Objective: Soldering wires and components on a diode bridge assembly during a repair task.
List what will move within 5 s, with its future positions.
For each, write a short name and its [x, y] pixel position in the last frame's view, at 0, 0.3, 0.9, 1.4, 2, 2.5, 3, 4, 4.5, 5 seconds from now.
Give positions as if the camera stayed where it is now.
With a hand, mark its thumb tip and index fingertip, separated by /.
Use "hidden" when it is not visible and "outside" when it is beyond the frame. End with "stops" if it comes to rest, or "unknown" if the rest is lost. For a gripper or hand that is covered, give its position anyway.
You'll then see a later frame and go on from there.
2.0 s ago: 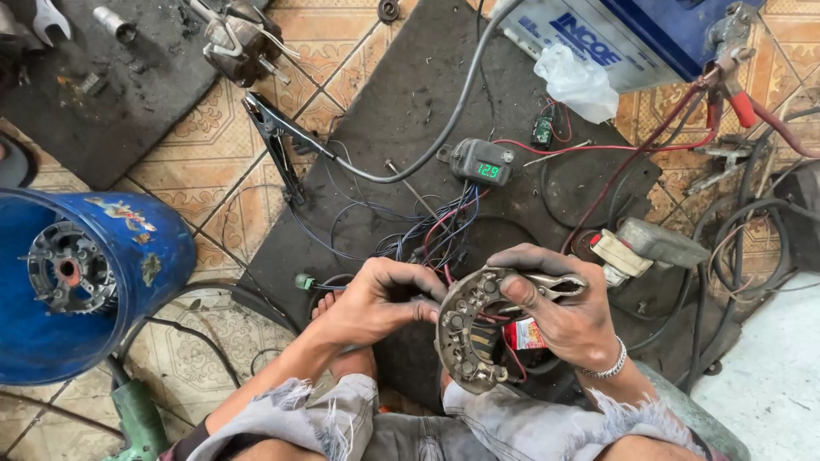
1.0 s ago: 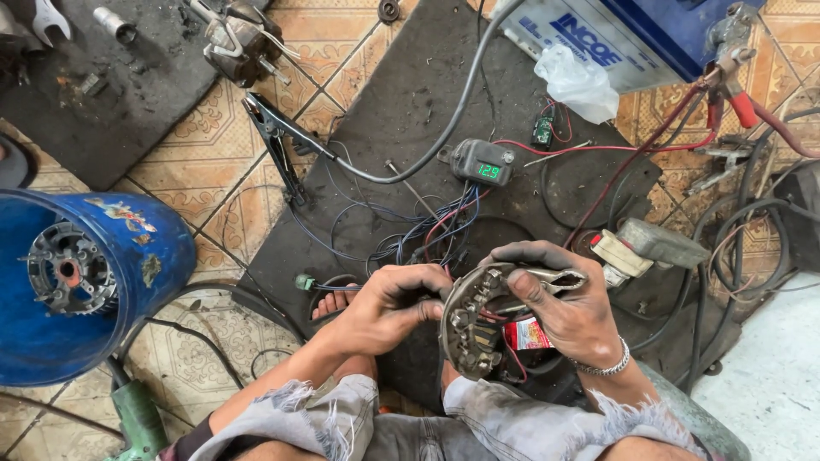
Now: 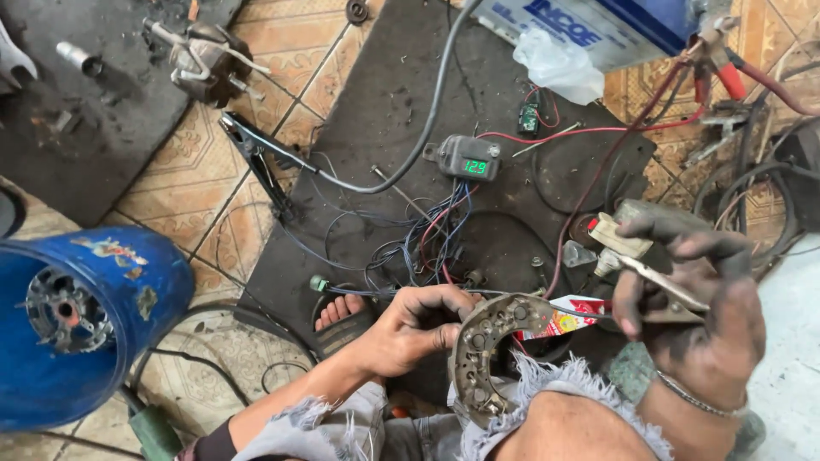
horseshoe-shaped diode bridge assembly: [484, 346] [478, 340] [466, 347] [462, 353] [477, 357] [474, 358] stops
metal test clamp with red lead: [666, 292] [615, 308] [525, 371] [515, 381] [557, 371] [546, 370] [553, 379] [538, 392] stops
left hand: [463, 341]/[469, 329] [455, 336]/[462, 322] [445, 331]/[451, 323] [443, 340]/[451, 331] [454, 345]/[461, 336] [453, 348]/[459, 341] [451, 345]/[459, 338] [462, 351]/[467, 339] stops
right hand: [729, 278]/[680, 251] [665, 304]/[633, 297] [497, 401]/[495, 377] [490, 413]/[477, 393] [524, 393]/[522, 376] [508, 396]/[506, 378] [512, 405]/[520, 390] [505, 421]/[518, 409] [504, 426]/[513, 414] [502, 421]/[511, 409]

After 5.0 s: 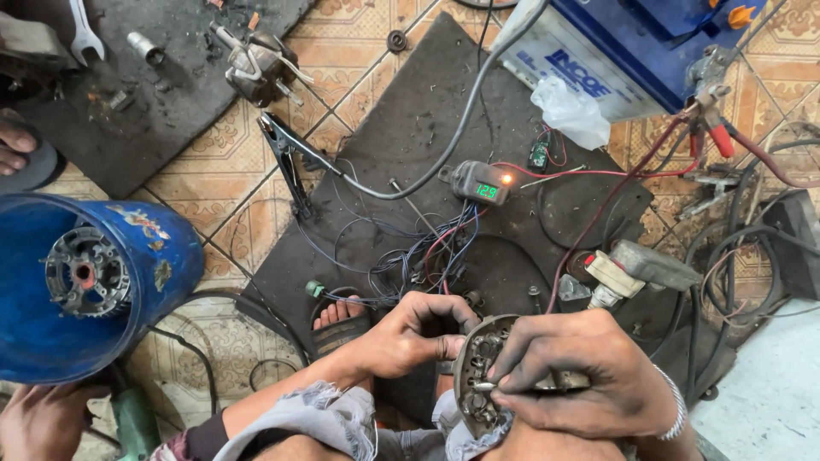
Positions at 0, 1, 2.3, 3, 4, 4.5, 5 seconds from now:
horseshoe-shaped diode bridge assembly: [478, 364] [468, 351] [459, 338] [470, 334] [467, 320] [455, 308] [488, 308]
metal test clamp with red lead: [541, 383] [535, 353] [568, 326] [565, 326] [556, 314] [526, 305] [540, 292]
left hand: [466, 350]/[471, 343] [460, 331]/[467, 324] [451, 316]/[458, 310] [454, 323]/[458, 315] [449, 309]/[454, 307] [435, 293]/[442, 288] [458, 302]/[472, 289]
right hand: [507, 408]/[517, 395] [496, 363]/[507, 355] [522, 328]/[535, 320] [521, 329]/[532, 320] [514, 319]/[524, 309] [513, 288]/[507, 243] [522, 279]/[505, 262]

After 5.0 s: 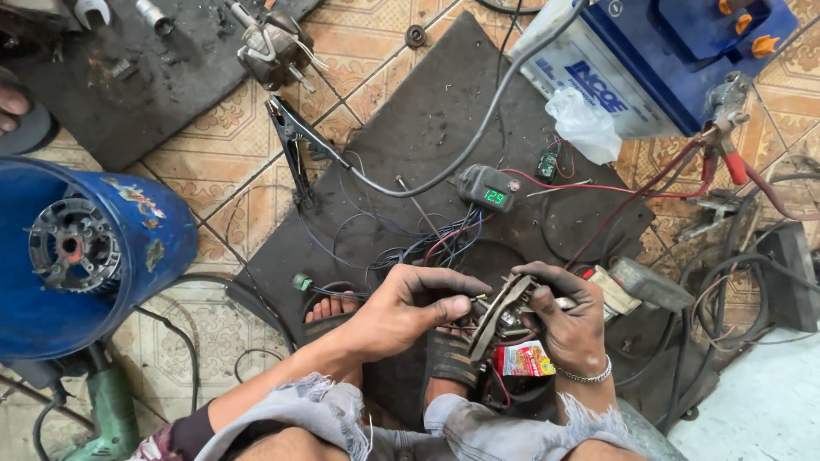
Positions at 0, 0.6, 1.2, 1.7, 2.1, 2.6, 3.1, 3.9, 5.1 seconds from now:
horseshoe-shaped diode bridge assembly: [497, 316] [491, 308] [457, 291] [442, 250] [439, 246] [442, 250] [448, 257] [449, 259] [457, 271]
metal test clamp with red lead: [551, 305] [543, 302] [525, 300] [484, 293] [483, 287] [476, 289] [488, 290] [489, 287] [522, 274]
left hand: [471, 308]/[485, 296] [474, 300]/[479, 286] [447, 268]/[457, 271] [425, 248]/[438, 240] [420, 244]/[429, 233] [418, 247]/[429, 242] [423, 250]/[434, 245] [425, 250]/[432, 248] [435, 254]/[443, 254]
right hand: [535, 290]/[517, 271] [530, 285]/[517, 267] [510, 280]/[511, 261] [472, 304]/[489, 290] [465, 294]/[498, 280] [461, 287]/[489, 283] [466, 285]/[491, 286] [464, 278]/[483, 299] [504, 256]/[524, 269]

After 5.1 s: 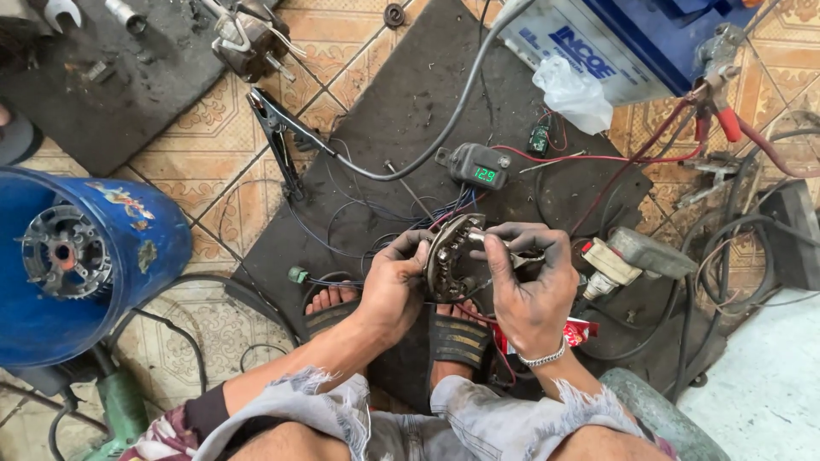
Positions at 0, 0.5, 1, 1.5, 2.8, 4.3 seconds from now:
horseshoe-shaped diode bridge assembly: [448, 255] [450, 257] [450, 255] [424, 229] [432, 243] [420, 257]
metal test clamp with red lead: [510, 252] [507, 253] [508, 251] [510, 259] [475, 277] hidden
left hand: [425, 239]/[433, 239] [425, 240]/[436, 242] [425, 241]/[436, 240] [401, 222]/[410, 219] [387, 220]/[399, 221] [403, 227]/[412, 229]
right hand: [491, 236]/[512, 247] [482, 236]/[498, 259] [482, 236]/[498, 259] [511, 244]/[529, 225] [486, 250]/[465, 239] [410, 282]/[428, 274]

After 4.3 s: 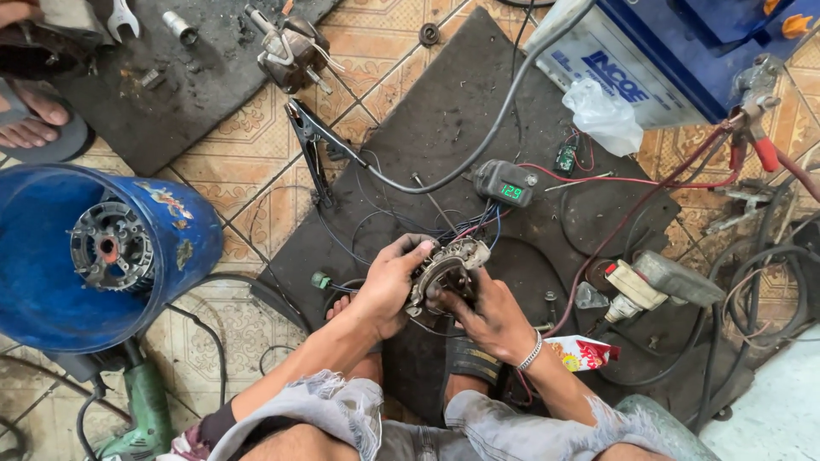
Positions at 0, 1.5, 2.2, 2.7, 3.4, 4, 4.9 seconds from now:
horseshoe-shaped diode bridge assembly: [443, 270] [474, 288] [483, 280] [484, 281] [484, 282] [487, 283] [483, 288]
left hand: [428, 240]/[436, 242] [447, 257]/[454, 262] [453, 279]/[460, 268] [452, 282]/[460, 270] [450, 283]/[457, 269] [455, 281]/[459, 273] [460, 278]/[468, 270]
right hand: [433, 294]/[451, 287] [504, 271]/[488, 269] [514, 271]/[502, 261] [512, 272]/[499, 261] [510, 273]/[497, 265] [516, 272]/[502, 262] [509, 270]/[489, 265]

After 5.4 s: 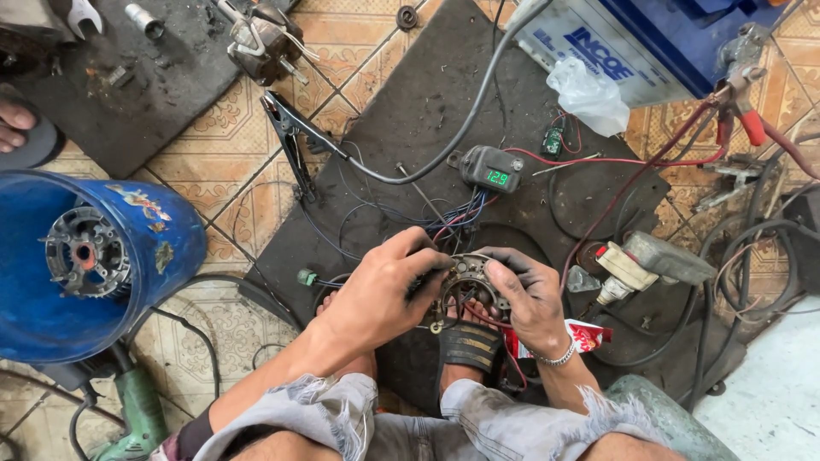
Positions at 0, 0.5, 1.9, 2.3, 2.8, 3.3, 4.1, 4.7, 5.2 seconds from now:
left hand: [440, 277]/[447, 267] [440, 276]/[445, 262] [465, 285]/[463, 278] [463, 285]/[471, 272] [439, 274]/[446, 261] stops
right hand: [493, 263]/[477, 258] [493, 263]/[480, 256] [494, 256]/[460, 267] [490, 262]/[463, 277] [506, 242]/[487, 282] [505, 250]/[477, 254] [517, 237]/[496, 264] [509, 239]/[498, 285] [497, 238]/[490, 289]

